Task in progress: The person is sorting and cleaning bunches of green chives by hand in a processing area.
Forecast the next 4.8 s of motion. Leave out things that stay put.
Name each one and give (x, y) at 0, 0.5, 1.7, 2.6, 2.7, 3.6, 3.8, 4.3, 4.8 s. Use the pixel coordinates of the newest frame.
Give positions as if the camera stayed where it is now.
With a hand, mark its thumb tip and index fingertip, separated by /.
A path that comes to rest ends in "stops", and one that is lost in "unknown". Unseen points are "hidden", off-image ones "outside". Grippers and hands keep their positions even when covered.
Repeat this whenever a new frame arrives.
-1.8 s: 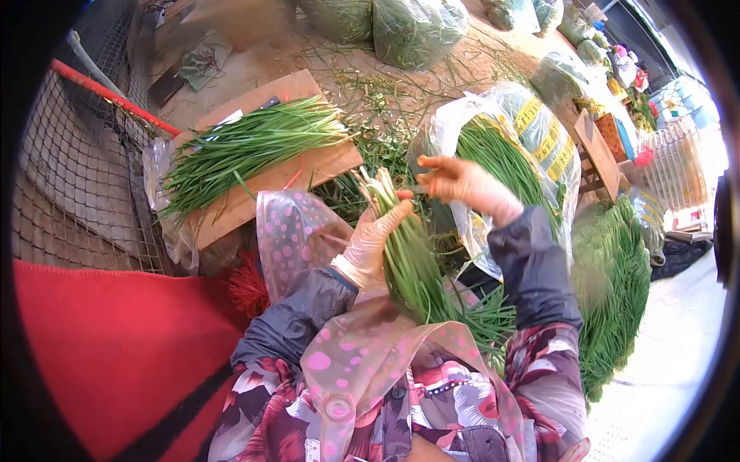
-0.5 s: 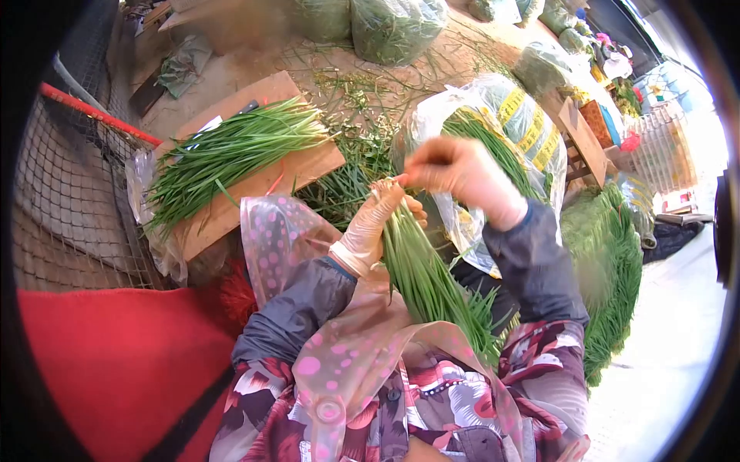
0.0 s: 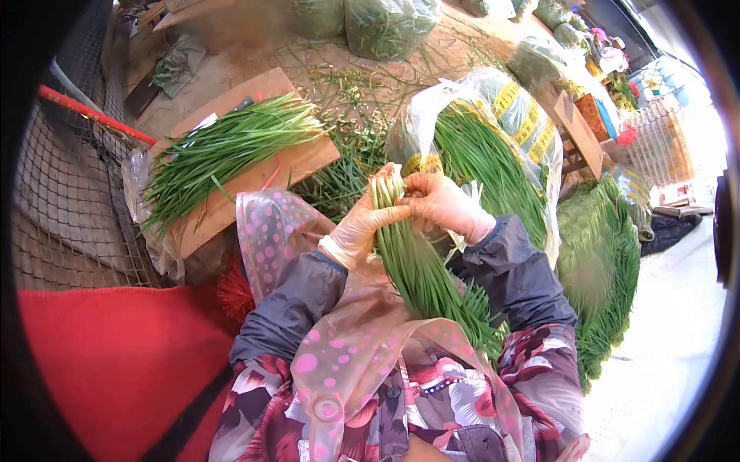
bunch of green chives: (416, 263) (412, 265) (352, 157) (354, 149) (352, 149) (365, 179) (380, 192) (324, 122) (409, 175)
left hand: (405, 205)/(403, 175) (398, 220)/(401, 177) (344, 97)/(331, 56) (297, 103)/(279, 72) (310, 109)/(289, 78) (378, 142)/(365, 122) (395, 139)/(392, 121) (243, 50)/(229, 32) (434, 305)/(447, 291)
right hand: (396, 202)/(398, 201) (435, 151)/(437, 161) (402, 201)/(381, 187) (420, 168)/(410, 165) (412, 166)/(403, 171) (410, 185)/(408, 168) (435, 136)/(415, 146) (485, 235)/(471, 245) (471, 209)/(381, 225)

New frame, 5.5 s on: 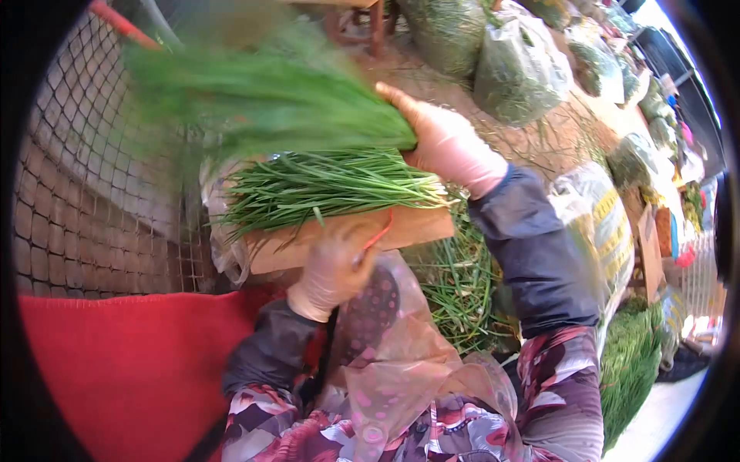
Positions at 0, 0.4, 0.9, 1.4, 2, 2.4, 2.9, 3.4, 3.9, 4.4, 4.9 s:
bunch of green chives: (283, 102) (329, 166) (397, 177) (399, 231) stops
bunch of green chives: hidden hidden hidden hidden (567, 243) (600, 249) (599, 304) (653, 345) (529, 361) (584, 313) (502, 296)
open plastic sack of chives with yellow tape: (572, 225) (572, 225) (572, 225) (576, 273) (535, 274) (546, 291) stops
left hand: (366, 245)/(373, 227) (383, 194)/(377, 152) (389, 191)/(380, 147) (549, 214)/(553, 200) (500, 210)/(513, 202) (570, 225)/(583, 194) (603, 322)/(611, 285) (673, 328)/(694, 246) (525, 360)/(530, 320) (521, 394)/(533, 334) (426, 377)/(442, 349)
right hand: (403, 147)/(384, 89) (395, 192)/(389, 148) (575, 285)/(586, 272) (564, 235)/(576, 224) (561, 231)/(560, 215) (599, 269)/(607, 231) (572, 324)/(607, 289) (637, 389)/(697, 325) (544, 377)/(529, 351) (563, 350)/(572, 320) (597, 333)/(579, 292)

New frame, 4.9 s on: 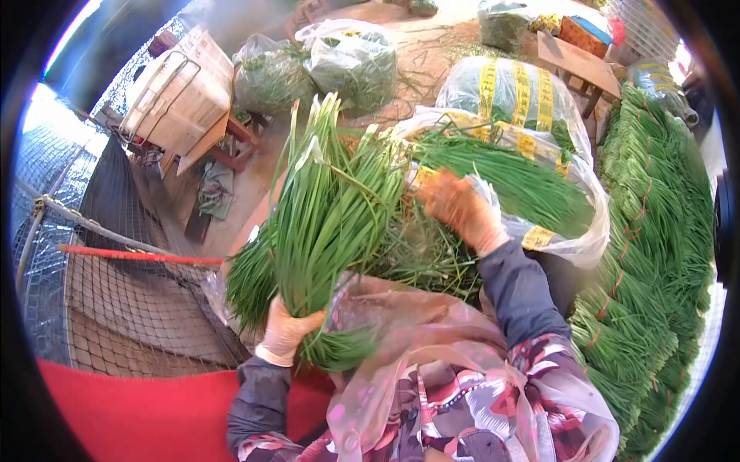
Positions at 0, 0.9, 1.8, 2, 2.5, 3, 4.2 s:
bunch of green chives: (324, 231) (333, 286) (347, 301) (338, 309) (346, 330) (352, 339) (336, 331)
left hand: (318, 312)/(312, 288) (317, 358)/(313, 337) (320, 354)/(311, 333) (296, 357)/(288, 336) (298, 363)/(303, 343) (310, 367)/(312, 344) (296, 356)/(288, 319)
right hand: (474, 174)/(440, 164) (392, 240)/(387, 216) (372, 273)/(374, 277) (456, 190)/(448, 189) (403, 286)/(407, 279) (416, 300)/(411, 294) (421, 301)/(415, 290)

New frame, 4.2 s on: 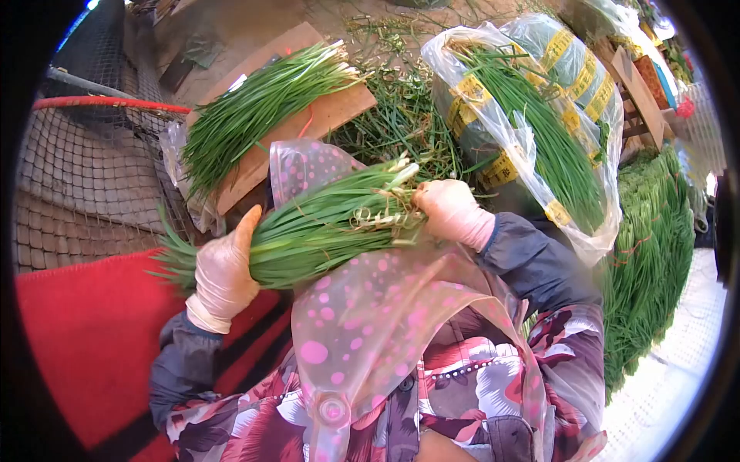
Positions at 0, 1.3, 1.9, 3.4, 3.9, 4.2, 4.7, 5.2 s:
bunch of green chives: (314, 231) (313, 230) (315, 212) (362, 188) (347, 195) (347, 199) (347, 207) (344, 228)
left hand: (254, 255)/(258, 202) (250, 251)/(272, 222) (236, 213)/(260, 173) (313, 295)/(326, 254) (309, 290)/(306, 244) (310, 282)/(307, 240) (310, 292)/(313, 242) (308, 304)/(315, 254)
right hand: (422, 225)/(418, 209) (415, 154)/(420, 159) (381, 159)/(378, 166) (431, 182)/(425, 167) (450, 134)/(451, 113) (405, 157)/(419, 148) (406, 162)/(401, 151) (408, 197)/(402, 187)

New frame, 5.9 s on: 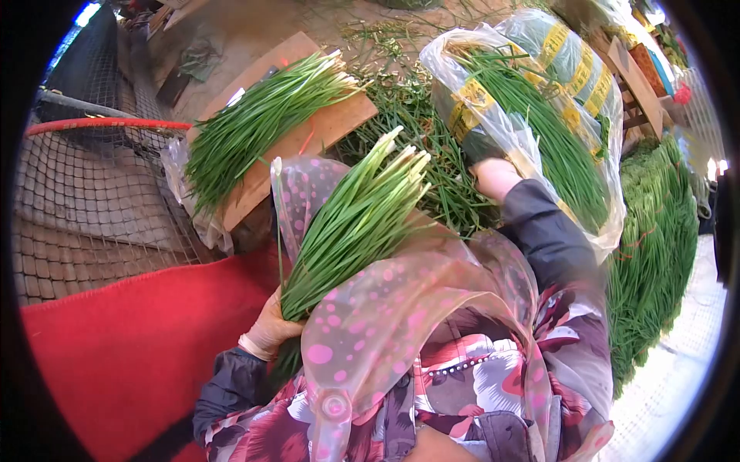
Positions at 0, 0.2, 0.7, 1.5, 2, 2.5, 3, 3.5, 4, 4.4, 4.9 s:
bunch of green chives: (347, 236) (353, 231) (355, 231) (352, 231) (354, 224) (363, 224) (350, 216) (337, 230) (340, 223) (338, 230) (341, 234)
left hand: (321, 326)/(314, 274) (330, 319)/(316, 268) (334, 315)/(319, 267) (323, 311)/(312, 269) (332, 310)/(317, 266) (334, 309)/(322, 263) (267, 271)/(273, 228) (297, 291)/(262, 233) (298, 279)/(282, 241) (285, 278)/(280, 241) (277, 283)/(284, 241)
right hand: (460, 169)/(465, 159) (412, 189)/(416, 176) (387, 207)/(381, 183) (471, 147)/(475, 148) (392, 195)/(392, 205) (409, 154)/(411, 148) (436, 152)/(435, 151) (423, 204)/(421, 200) (421, 141)/(419, 133) (388, 175)/(411, 163) (427, 138)/(430, 133)

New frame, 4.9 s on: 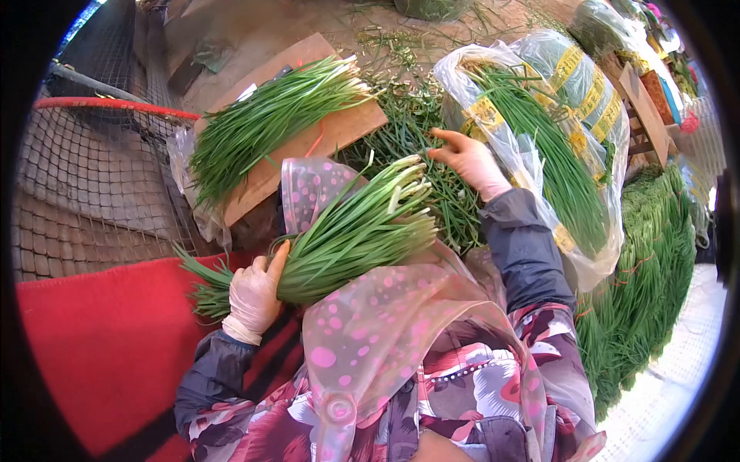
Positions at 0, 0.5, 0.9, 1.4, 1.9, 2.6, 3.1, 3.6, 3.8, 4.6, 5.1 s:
bunch of green chives: (341, 240) (323, 254) (325, 249) (325, 248) (329, 253) (361, 234) (359, 234) (363, 227) (361, 227) (331, 240) (335, 245)
left hand: (274, 283)/(285, 242) (274, 288)/(281, 236) (272, 283)/(273, 235) (271, 273)/(284, 232) (279, 279)/(285, 233) (312, 285)/(292, 245) (318, 286)/(293, 245) (321, 284)/(294, 244) (320, 284)/(295, 242) (258, 267)/(267, 225) (277, 288)/(273, 239)
right hand: (434, 152)/(437, 147) (356, 227)/(364, 232) (489, 174)/(481, 169) (396, 168)/(393, 169) (391, 208)/(398, 203) (442, 171)/(440, 173) (457, 183)/(447, 192) (413, 179)/(415, 169) (410, 185)/(415, 166) (403, 206)/(401, 200) (444, 186)/(440, 180)

